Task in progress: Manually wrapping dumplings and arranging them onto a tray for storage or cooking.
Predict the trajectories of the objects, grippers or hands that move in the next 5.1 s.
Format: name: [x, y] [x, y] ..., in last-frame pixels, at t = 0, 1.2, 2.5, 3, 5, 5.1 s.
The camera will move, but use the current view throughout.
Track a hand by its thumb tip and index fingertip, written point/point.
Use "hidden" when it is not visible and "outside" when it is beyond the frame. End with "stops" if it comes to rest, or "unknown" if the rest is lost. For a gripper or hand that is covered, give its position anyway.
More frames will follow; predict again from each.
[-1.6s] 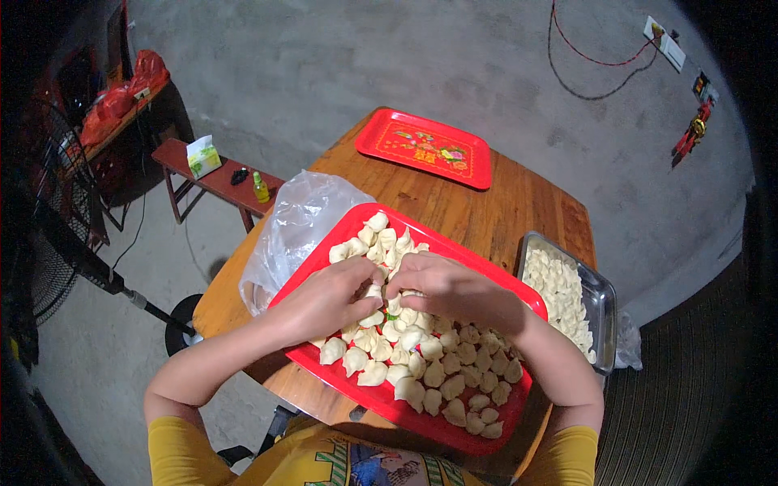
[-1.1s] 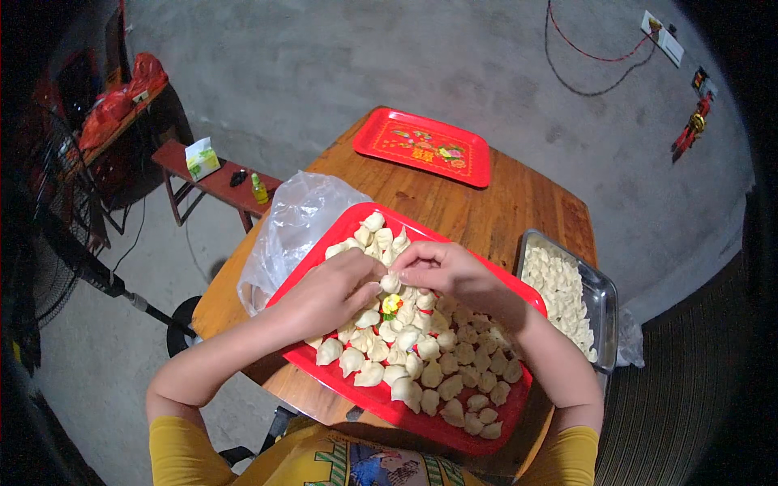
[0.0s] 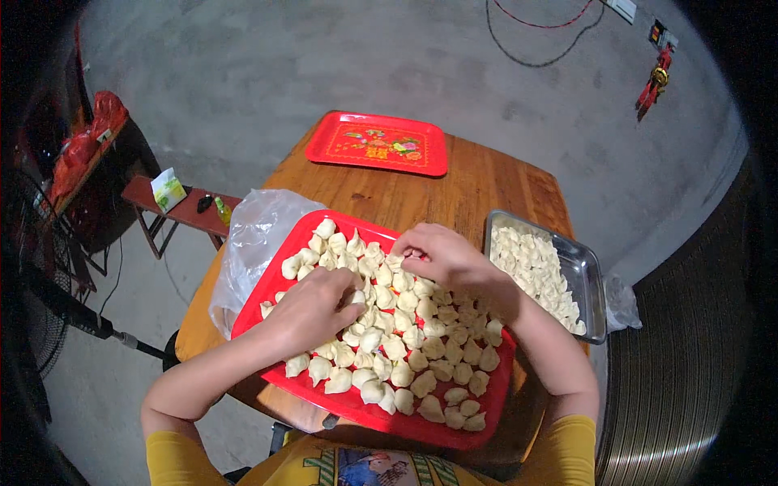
left hand: [359, 309]/[350, 290] [385, 255]/[380, 241] [476, 327]/[478, 318] [428, 314]/[432, 299] [240, 347]/[245, 353] [227, 341]/[231, 346]
right hand: [404, 259]/[399, 250] [409, 254]/[403, 245] [554, 340]/[554, 333] [553, 354]/[554, 344] [290, 380]/[277, 363] [289, 383]/[278, 367]

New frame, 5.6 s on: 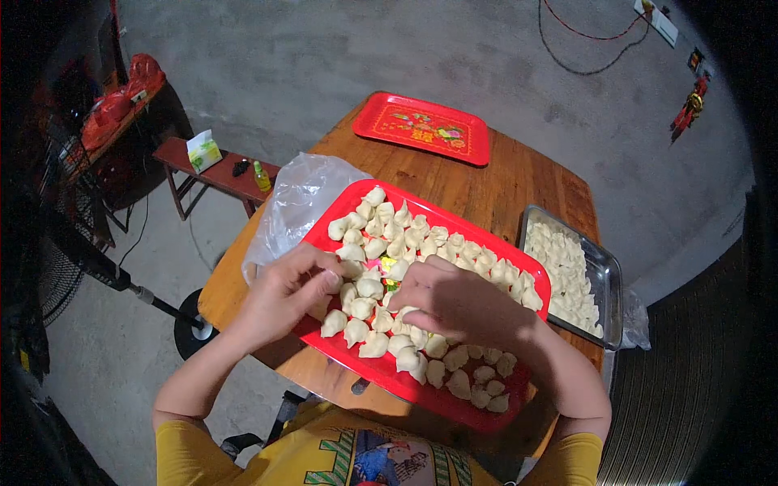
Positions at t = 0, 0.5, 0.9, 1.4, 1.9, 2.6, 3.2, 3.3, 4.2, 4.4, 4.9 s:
pointed white dumpling: [374, 196] [374, 196] [374, 196] [374, 196] [374, 196] [374, 196] [374, 196] [374, 196] [403, 214] stops
left hand: [333, 276]/[333, 275] [283, 251]/[285, 251] [356, 311]/[359, 301] [373, 319]/[379, 307] [398, 332]/[419, 305] [435, 337]/[445, 316] [474, 298]/[478, 285] [465, 244]/[464, 235] [473, 222]/[474, 217] [476, 221]/[474, 220] [482, 224]/[482, 224]
right hand: [409, 319]/[402, 309] [410, 330]/[413, 323] [415, 318]/[421, 312] [419, 326]/[419, 318] [424, 287]/[421, 292] [506, 269]/[497, 274] [576, 322]/[574, 315] [575, 319]/[570, 314] [586, 349]/[589, 336] [585, 354]/[589, 342] [592, 336]/[589, 333]

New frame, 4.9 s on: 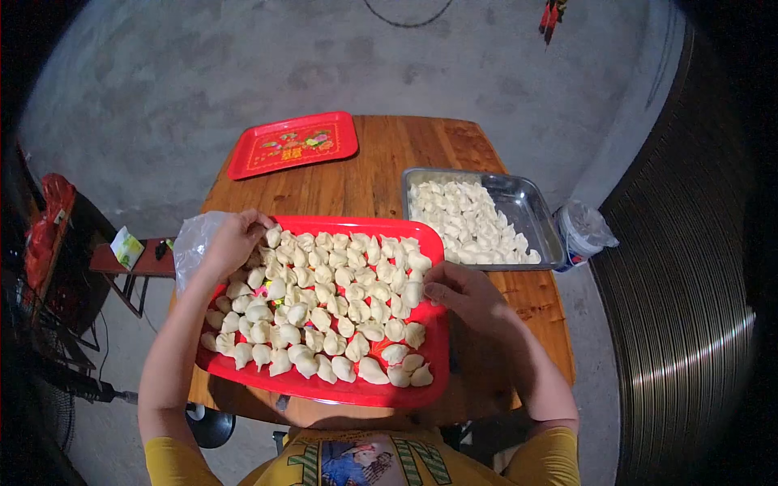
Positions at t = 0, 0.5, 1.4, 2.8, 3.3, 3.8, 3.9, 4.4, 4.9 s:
large red tray of dumplings: [325, 305] [325, 305] [325, 305] [242, 310] [238, 365] [272, 450] [279, 455] [277, 318] [286, 323]
plump white dumpling: [415, 293] [422, 311] [425, 315] [425, 315] [425, 315] hidden hidden hidden hidden
pointed white dumpling: [272, 236] [274, 233] hidden [239, 238] [239, 238] hidden hidden hidden hidden
left hand: [262, 230]/[265, 230] [279, 231]/[272, 226] [250, 239]/[250, 232] [153, 325]/[158, 328] [148, 364]/[162, 368] [182, 426]/[194, 425] [191, 434]/[203, 434] [214, 332]/[223, 336] [225, 337]/[233, 338]
right hand: [426, 292]/[426, 288] [445, 311]/[447, 298] [413, 291]/[402, 285] [377, 385]/[379, 370] [370, 436]/[369, 412] [375, 479]/[369, 463] [377, 474]/[370, 464] [351, 318]/[350, 312] [355, 322]/[354, 316]

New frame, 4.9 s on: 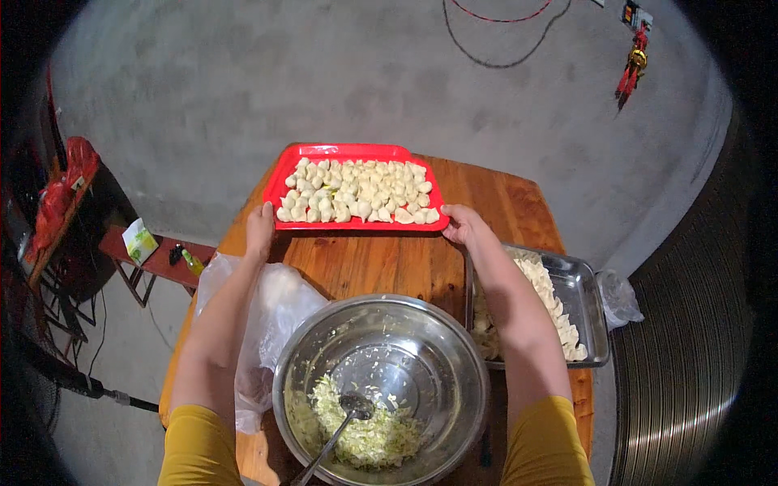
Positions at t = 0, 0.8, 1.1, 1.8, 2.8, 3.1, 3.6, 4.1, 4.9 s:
steel tray of dumplings: [539, 306] [539, 306] [539, 306] [539, 306] [539, 306] [539, 306] [572, 369] [565, 350] [520, 327]
steel mixing bowl of filling: [381, 391] [381, 391] [381, 391] [381, 391] [395, 443] [415, 475] [416, 456] [404, 432] [372, 420]
left hand: [268, 200]/[274, 212] [267, 207]/[276, 222] [257, 213]/[268, 227] [96, 371]/[118, 362] [313, 455]/[322, 444] [366, 475]/[371, 467] [315, 455]/[321, 441] [326, 445]/[319, 416] [183, 408]/[184, 388]
right hand: [439, 206]/[437, 203] [434, 209]/[425, 209] [443, 217]/[432, 220] [374, 448]/[376, 403] [500, 453]/[501, 437] [480, 472]/[472, 468] [573, 421]/[566, 422] [579, 399]/[561, 402] [527, 387]/[505, 396]

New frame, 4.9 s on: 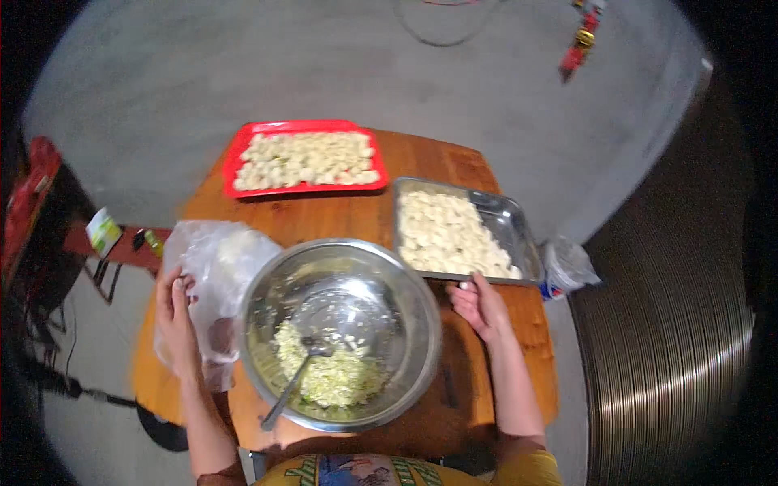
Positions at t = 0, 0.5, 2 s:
steel tray of dumplings: [464, 232] [469, 247] [469, 247]
left hand: [175, 283]/[178, 269] [138, 322]/[145, 327] [164, 295]/[152, 290]
right hand: [476, 273]/[458, 285] [374, 315]/[368, 314] [313, 414]/[305, 397]

